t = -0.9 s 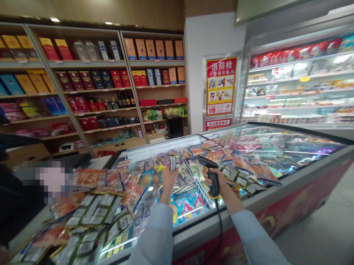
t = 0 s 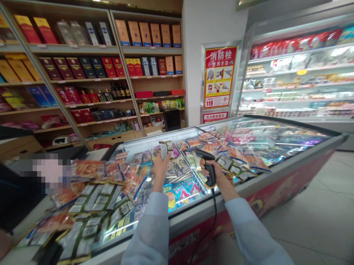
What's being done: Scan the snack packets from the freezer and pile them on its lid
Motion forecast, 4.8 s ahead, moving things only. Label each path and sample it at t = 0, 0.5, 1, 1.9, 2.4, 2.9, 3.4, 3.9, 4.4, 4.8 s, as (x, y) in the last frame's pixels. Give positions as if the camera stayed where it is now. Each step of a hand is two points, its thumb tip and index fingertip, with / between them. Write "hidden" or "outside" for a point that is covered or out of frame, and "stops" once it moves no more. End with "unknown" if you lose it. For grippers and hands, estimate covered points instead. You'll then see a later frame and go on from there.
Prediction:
black and yellow barcode scanner: (209, 166) (221, 174) (211, 178) (241, 169) (247, 172) (230, 170) (224, 176) (225, 177) (219, 171) (218, 169)
small green and gold snack packet: (165, 149) (91, 199) (94, 205) hidden hidden hidden hidden hidden hidden hidden
small green and gold snack packet: (219, 178) (219, 178) (219, 178) (219, 178) (220, 178) (185, 150) stops
left hand: (169, 155)/(166, 156) (99, 200)/(83, 199) (110, 209)/(104, 199) (200, 168)/(199, 161) (221, 188)/(219, 170) (183, 152)/(186, 149) (182, 150)/(185, 146) stops
right hand: (208, 165)/(205, 164) (220, 172)/(218, 172) (210, 176)/(209, 175) (240, 166)/(236, 166) (247, 169)/(243, 168) (229, 167)/(226, 167) (224, 172)/(219, 173) (224, 173)/(219, 172) (216, 168)/(213, 168) (214, 166)/(212, 168)

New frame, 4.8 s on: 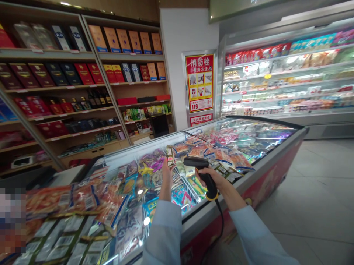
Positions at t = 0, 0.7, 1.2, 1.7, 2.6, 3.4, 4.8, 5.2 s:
black and yellow barcode scanner: (204, 174) (204, 176) (203, 180) (205, 181) (163, 188) (130, 230) (139, 224) (190, 192)
small green and gold snack packet: (170, 156) (168, 161) (167, 164) (167, 164) (79, 200) outside hidden hidden
left hand: (165, 157)/(169, 154) (169, 158)/(169, 154) (161, 158)/(165, 155) (159, 158)/(164, 154) (76, 187)/(91, 177) outside outside (146, 195)/(140, 182)
right hand: (199, 172)/(198, 174) (199, 174)/(197, 174) (197, 177)/(197, 177) (198, 179)/(199, 179) (156, 187)/(156, 188) (124, 226)/(124, 226) (136, 217)/(134, 217) (188, 189)/(185, 188)

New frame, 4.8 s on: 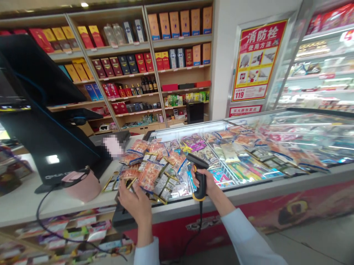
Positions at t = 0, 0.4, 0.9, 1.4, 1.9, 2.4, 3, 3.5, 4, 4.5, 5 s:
black and yellow barcode scanner: (200, 175) (246, 166) (287, 163) (289, 163) (288, 163) (290, 164) (271, 167) (218, 173) (197, 173) (190, 173) (194, 174)
small green and gold snack packet: hidden hidden hidden hidden (257, 153) (255, 154) (223, 150) (181, 148) (166, 153) (162, 155) (162, 154)
left hand: (136, 182)/(124, 177) (206, 158)/(200, 148) (243, 150)/(242, 143) (258, 158)/(254, 154) (256, 156)/(251, 144) (248, 153)/(243, 150) (221, 153)/(222, 155) (182, 157)/(181, 157) (160, 164)/(160, 165) (155, 165)/(157, 167) (156, 165)/(158, 167)
right hand: (198, 170)/(195, 170) (245, 162)/(240, 162) (286, 158)/(281, 157) (289, 159)/(285, 158) (288, 159)/(283, 158) (289, 158)/(283, 158) (269, 163)/(264, 163) (215, 166)/(210, 166) (193, 168)/(189, 170) (186, 169)/(184, 173) (188, 170)/(186, 172)

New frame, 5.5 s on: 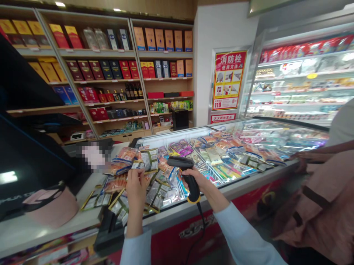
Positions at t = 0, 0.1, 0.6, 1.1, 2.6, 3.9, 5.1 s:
black and yellow barcode scanner: (188, 177) (188, 177) (187, 186) (173, 201) (261, 175) (272, 173) (237, 178)
small green and gold snack packet: (148, 160) (148, 160) (136, 167) (138, 168) (143, 166) stops
blue-edged orange snack packet: hidden hidden hidden hidden (225, 150) (228, 145) (196, 149)
left hand: (143, 172)/(144, 174) (142, 172)/(143, 174) (139, 169)/(129, 167) (132, 173)/(123, 169) (212, 158)/(207, 156) (227, 154)/(216, 144) (195, 159)/(191, 143)
right hand: (183, 173)/(181, 175) (183, 174)/(181, 176) (182, 183)/(180, 186) (168, 197)/(164, 200) (259, 170)/(252, 171) (269, 169)/(263, 171) (233, 173)/(229, 174)

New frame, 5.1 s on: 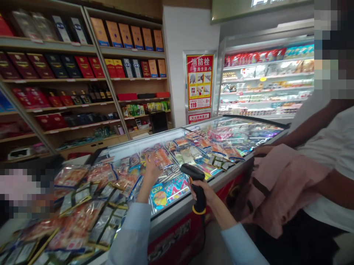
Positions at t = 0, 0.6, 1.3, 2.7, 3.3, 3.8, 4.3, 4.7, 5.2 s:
black and yellow barcode scanner: (197, 186) (181, 193) (183, 192) (226, 163) (226, 150) (217, 150) (225, 172) (206, 171) (187, 171)
blue-edged orange snack packet: hidden hidden hidden hidden (202, 141) (192, 149) (191, 150) (173, 156) (163, 158)
left hand: (162, 169)/(155, 151) (159, 173)/(157, 158) (160, 171)/(157, 158) (172, 146)/(162, 138) (204, 142)/(202, 141) (186, 145)/(185, 143) (195, 155)/(189, 152) (175, 159)/(170, 158) (167, 163)/(164, 160)
right hand: (192, 182)/(190, 183) (174, 193)/(176, 195) (176, 191)/(177, 194) (223, 159)/(220, 160) (224, 146)/(224, 147) (213, 147)/(213, 147) (221, 165)/(219, 166) (201, 166)/(199, 167) (182, 168)/(182, 169)

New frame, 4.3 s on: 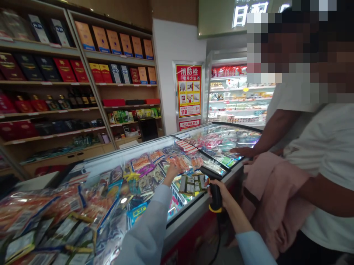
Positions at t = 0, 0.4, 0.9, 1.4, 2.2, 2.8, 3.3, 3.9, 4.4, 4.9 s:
black and yellow barcode scanner: (214, 189) (193, 190) (171, 192) (175, 192) (133, 211) (78, 251) (93, 242) (157, 210) (204, 185) (210, 176)
blue-edged orange snack packet: (179, 163) (156, 172) (145, 176) (146, 177) (34, 192) outside outside (3, 220) hidden hidden
left hand: (183, 168)/(177, 164) (160, 176)/(154, 173) (150, 180)/(147, 176) (151, 182)/(148, 176) (38, 205)/(26, 199) outside unknown
right hand: (210, 181)/(208, 182) (187, 184)/(186, 185) (165, 189)/(165, 190) (169, 190)/(169, 190) (125, 210)/(125, 209) (69, 248)/(67, 250) (86, 240)/(83, 241) (151, 204)/(149, 203) (201, 178)/(198, 179) (209, 171)/(207, 172)

